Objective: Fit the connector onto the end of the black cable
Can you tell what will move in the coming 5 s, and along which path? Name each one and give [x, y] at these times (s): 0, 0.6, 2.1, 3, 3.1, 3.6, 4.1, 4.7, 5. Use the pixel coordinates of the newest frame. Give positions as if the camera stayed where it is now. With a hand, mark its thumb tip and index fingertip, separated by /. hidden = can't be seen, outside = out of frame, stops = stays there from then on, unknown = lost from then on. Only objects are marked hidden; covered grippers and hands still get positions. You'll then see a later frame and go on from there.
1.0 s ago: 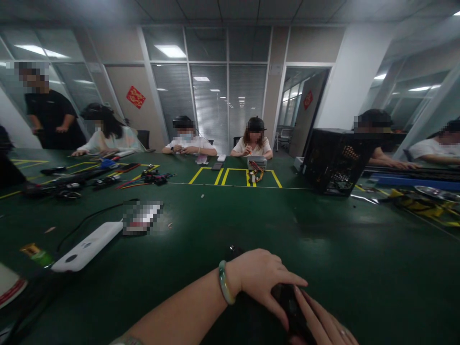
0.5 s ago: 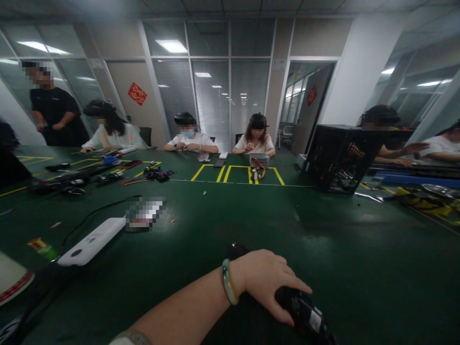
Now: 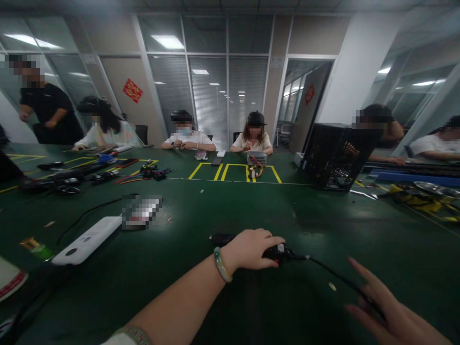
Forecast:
black electric screwdriver: [248, 246] [229, 231] stops
black cable with connector: [345, 281] [297, 283] [296, 284] [298, 283] [298, 282] [296, 281] [295, 282] [291, 281] [290, 281]
left hand: [279, 268]/[285, 241] [252, 240]/[258, 222] [263, 236]/[262, 233] [268, 240]/[262, 234] [267, 240]/[264, 234] [265, 237]/[264, 236] stops
right hand: [350, 298]/[349, 263] [273, 237]/[271, 246] [273, 247]/[273, 247] [276, 238]/[276, 240] [275, 240]/[275, 241] [274, 239]/[275, 241] [273, 240]/[272, 242] [269, 237]/[268, 240] [268, 237]/[267, 239]

